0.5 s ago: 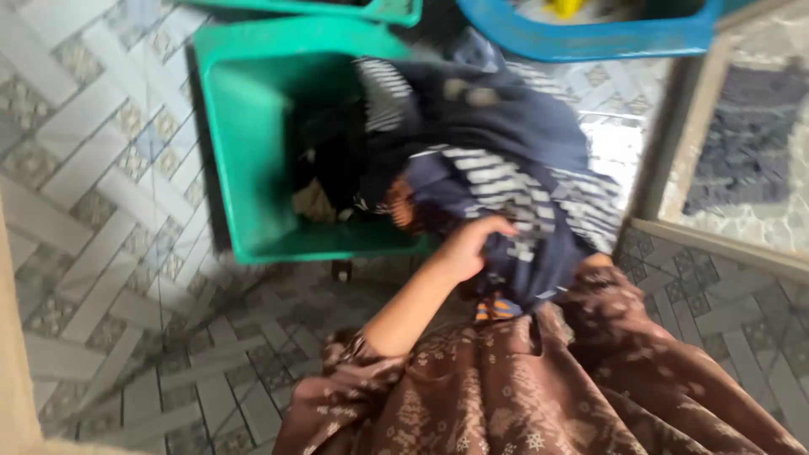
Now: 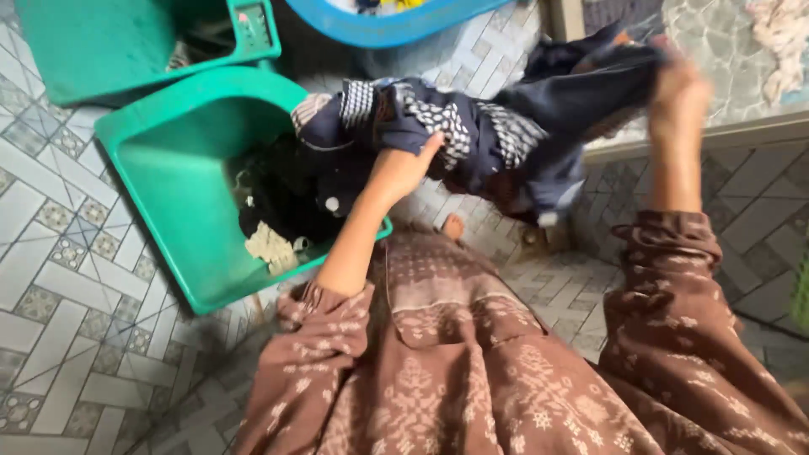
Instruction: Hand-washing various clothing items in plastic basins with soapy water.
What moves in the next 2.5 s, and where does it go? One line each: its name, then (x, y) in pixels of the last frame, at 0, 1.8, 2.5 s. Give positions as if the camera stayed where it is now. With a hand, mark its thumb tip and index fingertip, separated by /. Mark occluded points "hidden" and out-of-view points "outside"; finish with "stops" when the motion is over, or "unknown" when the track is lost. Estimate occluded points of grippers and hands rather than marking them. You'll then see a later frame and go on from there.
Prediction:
navy patterned garment: (487, 133) (449, 120) (392, 128)
left hand: (440, 143)/(425, 130) (304, 67)/(297, 46) (271, 97)/(257, 79)
right hand: (678, 66)/(667, 46) (559, 96)/(570, 73) (505, 94)/(506, 76)

